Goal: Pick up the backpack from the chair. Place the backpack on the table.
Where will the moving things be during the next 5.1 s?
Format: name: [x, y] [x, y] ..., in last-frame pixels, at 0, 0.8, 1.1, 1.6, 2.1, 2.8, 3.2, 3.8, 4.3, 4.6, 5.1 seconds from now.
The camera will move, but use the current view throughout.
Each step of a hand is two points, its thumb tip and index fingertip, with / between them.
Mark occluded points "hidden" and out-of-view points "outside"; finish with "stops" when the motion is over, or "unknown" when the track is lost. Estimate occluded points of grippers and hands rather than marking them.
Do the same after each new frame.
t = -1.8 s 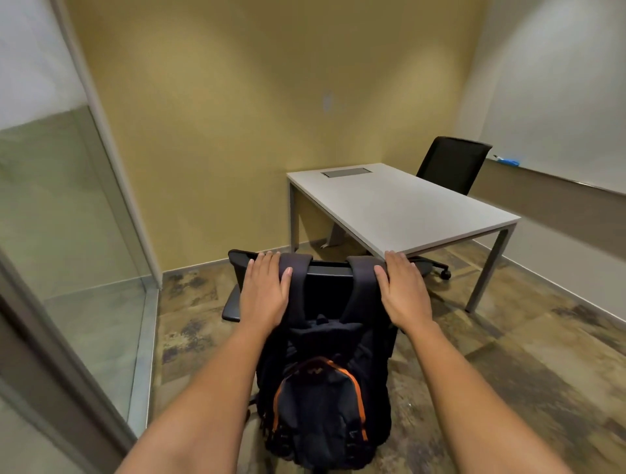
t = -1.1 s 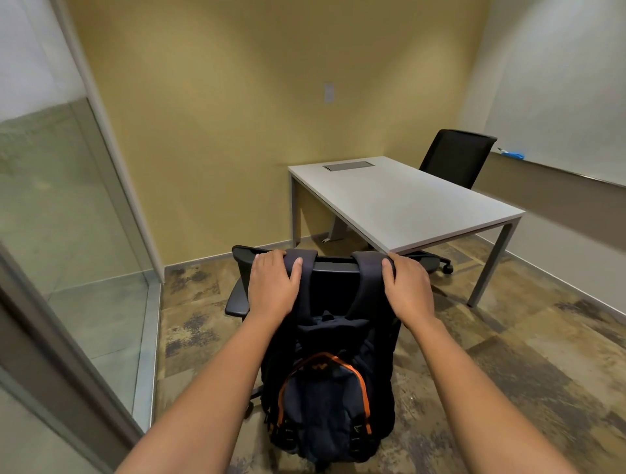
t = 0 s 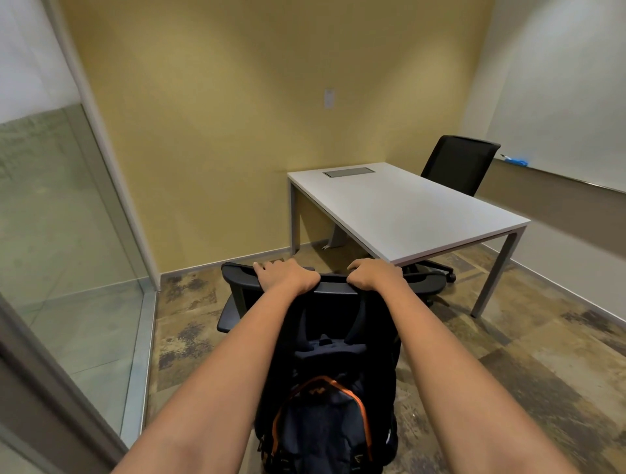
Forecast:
black backpack with orange trim: [325, 394] [347, 395] [353, 397] [334, 409] [311, 414] [280, 444] [196, 456] [88, 407] [107, 293] [113, 258] [131, 215]
left hand: [312, 273]/[291, 267] [311, 276]/[300, 272] [311, 275]/[301, 273] [309, 269]/[259, 265] [268, 262]/[247, 270] [220, 323]/[215, 326] [195, 264]/[195, 276] [91, 290]/[91, 289] [66, 216]/[64, 237] [76, 180]/[79, 197] [87, 146]/[95, 156]
right hand: [351, 279]/[349, 268] [433, 261]/[425, 260] [457, 263]/[446, 262] [465, 313]/[453, 300] [442, 319]/[439, 306] [338, 327]/[319, 313] [167, 329]/[189, 303] [56, 199]/[85, 205] [80, 109]/[105, 131] [133, 118]/[144, 127] [166, 172]/[168, 173]

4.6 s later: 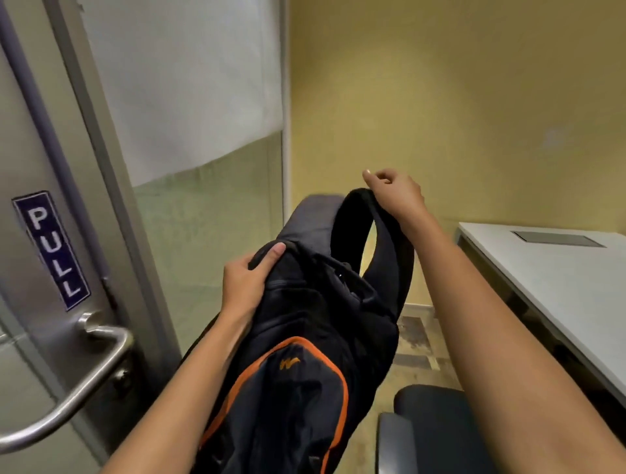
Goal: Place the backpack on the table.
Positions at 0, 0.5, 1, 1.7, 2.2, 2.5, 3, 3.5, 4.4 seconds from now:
black backpack with orange trim: [295, 371] [314, 282] [319, 254] [374, 213] [396, 200] [413, 193] [458, 183] [483, 170] [504, 180]
left hand: [281, 244]/[278, 267] [293, 191]/[298, 202] [291, 185]/[292, 196] [356, 165]/[354, 175] [388, 155]/[385, 164] [409, 150]/[406, 158] [451, 140]/[446, 148] [482, 115]/[475, 126] [498, 146]/[489, 149]
right hand: [364, 169]/[367, 179] [363, 231]/[360, 228] [364, 209]/[362, 208] [412, 176]/[411, 179] [435, 170]/[437, 173] [455, 165]/[454, 166] [501, 151]/[497, 155] [532, 128]/[528, 134] [540, 155]/[546, 157]

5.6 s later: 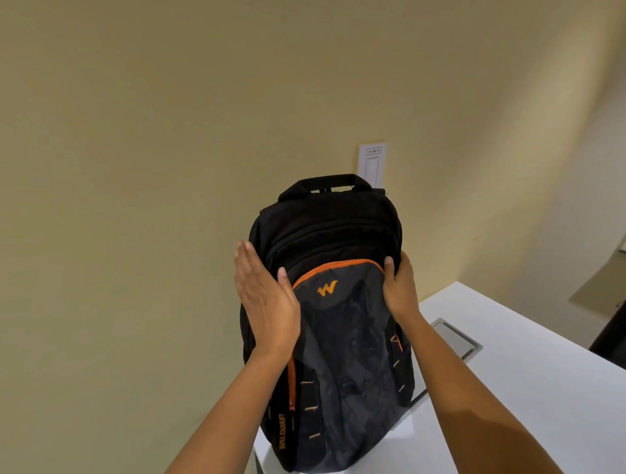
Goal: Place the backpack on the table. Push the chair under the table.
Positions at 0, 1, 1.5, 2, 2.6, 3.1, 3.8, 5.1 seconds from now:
left hand: [278, 268]/[242, 246] [298, 382]/[290, 343] outside/[243, 456] outside unknown
right hand: [389, 256]/[392, 248] [360, 371]/[382, 341] outside/[354, 464] outside unknown

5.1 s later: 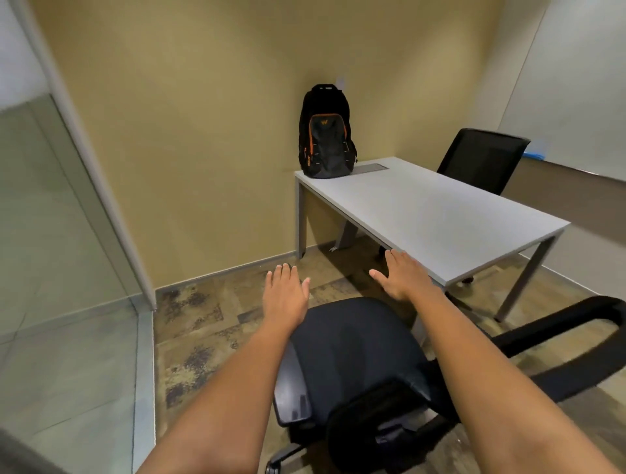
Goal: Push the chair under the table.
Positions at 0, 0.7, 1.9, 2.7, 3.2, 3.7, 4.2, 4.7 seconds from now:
black wheeled office chair: [401, 396] [401, 396] [554, 447] [464, 392] [381, 352] [347, 310] [329, 265] [305, 239]
left hand: [306, 277]/[293, 266] [440, 311]/[405, 310] [508, 334]/[474, 345] [419, 290]/[400, 304] [341, 265]/[336, 282] [316, 234]/[311, 252] [300, 205]/[298, 219] [290, 186]/[288, 200]
right hand: [372, 268]/[388, 248] [513, 307]/[506, 287] [577, 319]/[552, 333] [483, 284]/[474, 301] [420, 261]/[411, 273] [382, 232]/[379, 245] [356, 206]/[354, 218] [339, 190]/[336, 199]

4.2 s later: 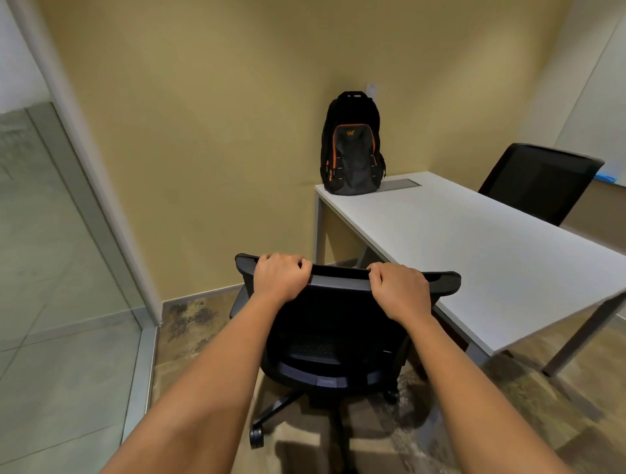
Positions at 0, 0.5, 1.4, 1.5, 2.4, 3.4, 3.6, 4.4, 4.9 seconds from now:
black wheeled office chair: [333, 344] [310, 296] [294, 242] [296, 237] [283, 208] [297, 202] [306, 201] [317, 197] [310, 200]
left hand: [300, 257]/[298, 273] [293, 223]/[291, 239] [291, 185]/[297, 193] [293, 182]/[299, 190] [295, 165]/[302, 173] [311, 164]/[315, 172] [319, 163]/[324, 170] [330, 160]/[332, 169] [323, 162]/[331, 164]
right hand: [376, 265]/[373, 277] [355, 234]/[352, 242] [326, 200]/[327, 217] [325, 197]/[326, 214] [308, 177]/[312, 188] [333, 174]/[334, 185] [341, 174]/[341, 186] [355, 170]/[350, 182] [347, 176]/[345, 186]

